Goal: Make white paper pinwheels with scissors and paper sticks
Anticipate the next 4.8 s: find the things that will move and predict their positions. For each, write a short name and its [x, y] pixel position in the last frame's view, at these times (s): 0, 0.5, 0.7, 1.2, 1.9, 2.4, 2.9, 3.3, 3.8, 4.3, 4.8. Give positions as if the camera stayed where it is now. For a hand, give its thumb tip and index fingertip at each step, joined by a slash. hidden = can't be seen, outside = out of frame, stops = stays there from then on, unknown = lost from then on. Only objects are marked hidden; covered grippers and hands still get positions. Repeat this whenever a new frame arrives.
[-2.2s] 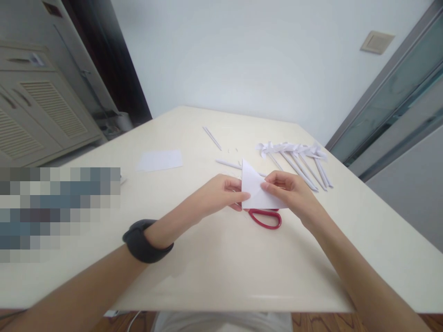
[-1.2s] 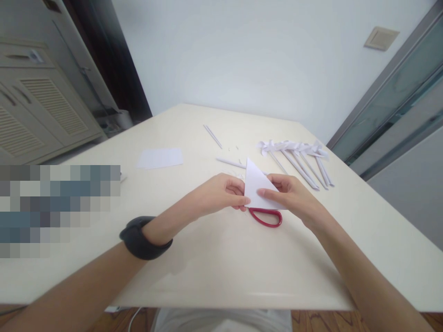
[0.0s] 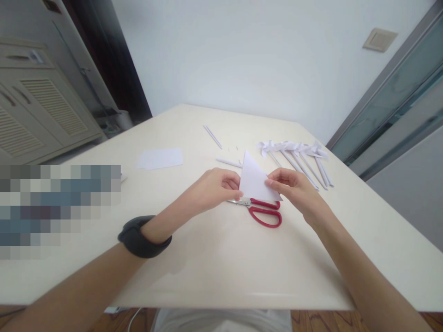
creased white paper square: [255, 183] [251, 182] [251, 182] [251, 183] [252, 192] [251, 193] [252, 191] [245, 176] [253, 190] [240, 170] [252, 188]
left hand: [243, 196]/[244, 195] [254, 187]/[256, 178] [254, 186]/[255, 176] [246, 174]/[248, 164] [246, 185]/[251, 189] [246, 186]/[251, 191] [251, 185]/[253, 190] [236, 170]/[242, 175] [249, 185]/[253, 189] [232, 163]/[237, 166] [245, 183]/[250, 186]
right hand: [267, 181]/[269, 187] [265, 182]/[268, 188] [267, 180]/[267, 184] [271, 182]/[270, 184] [263, 190]/[259, 191] [262, 190]/[256, 189] [262, 189]/[257, 188] [287, 171]/[285, 169] [262, 188]/[258, 187] [299, 163]/[297, 163] [263, 185]/[259, 185]

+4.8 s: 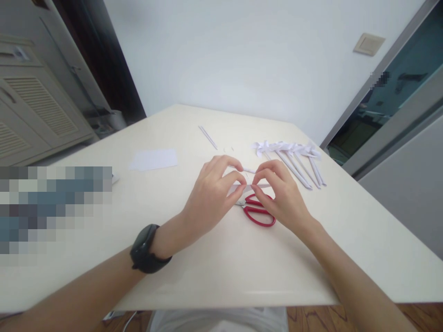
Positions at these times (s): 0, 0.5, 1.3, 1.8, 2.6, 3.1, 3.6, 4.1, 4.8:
creased white paper square: [247, 188] [235, 183] [246, 189] [261, 177] [247, 191] [247, 190] [248, 184] [240, 182] [247, 184]
left hand: [241, 183]/[245, 187] [235, 176]/[238, 181] [241, 183]/[245, 186] [224, 165]/[229, 170] [242, 186]/[244, 190] [243, 185]/[244, 189] [238, 180]/[241, 184] stops
right hand: [258, 185]/[254, 186] [288, 165]/[287, 166] [256, 186]/[255, 188] [273, 176]/[274, 177] [256, 188]/[251, 189] [255, 188]/[251, 191] [263, 184]/[258, 187] [283, 170]/[280, 172] [265, 183]/[260, 185]

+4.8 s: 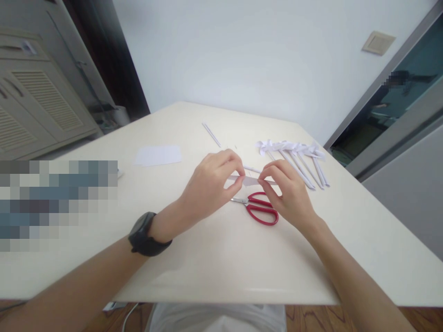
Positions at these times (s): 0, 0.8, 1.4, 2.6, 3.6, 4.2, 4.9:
creased white paper square: [249, 182] [251, 186] [250, 189] [249, 189] [235, 169] [246, 187] [244, 184]
left hand: [239, 175]/[243, 178] [245, 184]/[249, 183] [245, 184]/[247, 186] [244, 186]/[245, 189] [227, 168]/[228, 171] [242, 182]/[241, 186] [174, 158]/[162, 146]
right hand: [267, 181]/[263, 183] [262, 184]/[259, 186] [258, 186]/[253, 188] [257, 189]/[251, 189] [261, 184]/[259, 183] [255, 186]/[254, 184] [261, 185]/[259, 185]

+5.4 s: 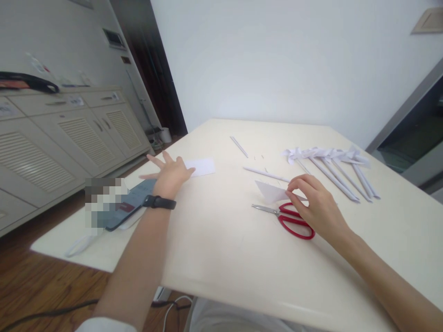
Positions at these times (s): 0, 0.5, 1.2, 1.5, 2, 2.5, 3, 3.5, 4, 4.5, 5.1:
creased white paper square: [276, 193] [276, 189] [279, 191] [273, 197] [274, 194] [280, 187] [285, 191] [285, 209] [282, 190] [278, 186] [276, 185]
left hand: [196, 165]/[182, 160] [266, 198]/[277, 183] [283, 196]/[289, 172] [280, 193]/[282, 190] [280, 192]/[277, 185] [275, 187]/[280, 176] [259, 166]/[272, 170] [284, 202]/[284, 207] [277, 188]/[277, 191] [274, 181]/[275, 183] [279, 186]/[279, 186]
right hand: [294, 194]/[290, 195] [292, 189]/[292, 193] [293, 190]/[295, 198] [288, 195]/[286, 203] [298, 184]/[289, 190] [299, 188]/[297, 186] [303, 187]/[298, 185] [296, 195]/[289, 198] [302, 180]/[294, 184] [289, 193]/[287, 195] [290, 192]/[293, 196]

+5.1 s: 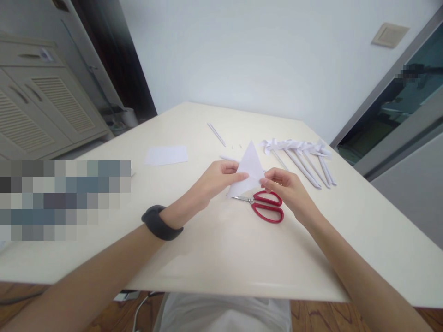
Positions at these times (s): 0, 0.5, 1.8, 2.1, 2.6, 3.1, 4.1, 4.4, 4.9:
creased white paper square: [248, 173] [251, 179] [254, 187] [249, 176] [255, 185] [250, 179] [251, 182] [253, 185] [262, 176]
left hand: [251, 174]/[252, 175] [249, 172]/[247, 176] [252, 184]/[251, 187] [242, 175]/[243, 179] [249, 182]/[249, 186] [243, 177]/[244, 181] [244, 176]/[246, 180] [250, 181]/[252, 185] [225, 159]/[229, 158]
right hand: [262, 180]/[264, 185] [261, 182]/[263, 177] [262, 186]/[257, 187] [288, 169]/[283, 174] [261, 183]/[257, 184] [284, 169]/[284, 165] [263, 182]/[262, 176] [262, 184]/[259, 187] [276, 175]/[274, 177]

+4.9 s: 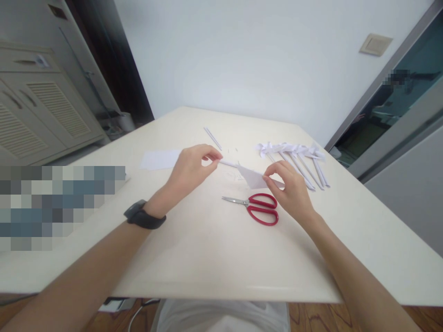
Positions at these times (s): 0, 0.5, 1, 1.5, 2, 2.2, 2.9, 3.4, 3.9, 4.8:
creased white paper square: [256, 179] [248, 187] [241, 189] [247, 194] [251, 188] [248, 193] [245, 181] [243, 180] [238, 182] [233, 189]
left hand: [219, 163]/[223, 162] [246, 184]/[255, 170] [245, 179]/[245, 176] [243, 196]/[252, 177] [241, 166]/[254, 174] [248, 174]/[254, 181] [243, 179]/[241, 175] [242, 177]/[239, 172] [240, 172]/[240, 173] [231, 161]/[233, 164]
right hand: [269, 178]/[267, 181] [258, 181]/[259, 187] [263, 176]/[246, 181] [255, 188]/[250, 188] [263, 185]/[256, 178] [261, 187]/[256, 186] [260, 177]/[257, 187] [255, 183]/[259, 193] [252, 186]/[258, 196] [249, 191]/[256, 201]

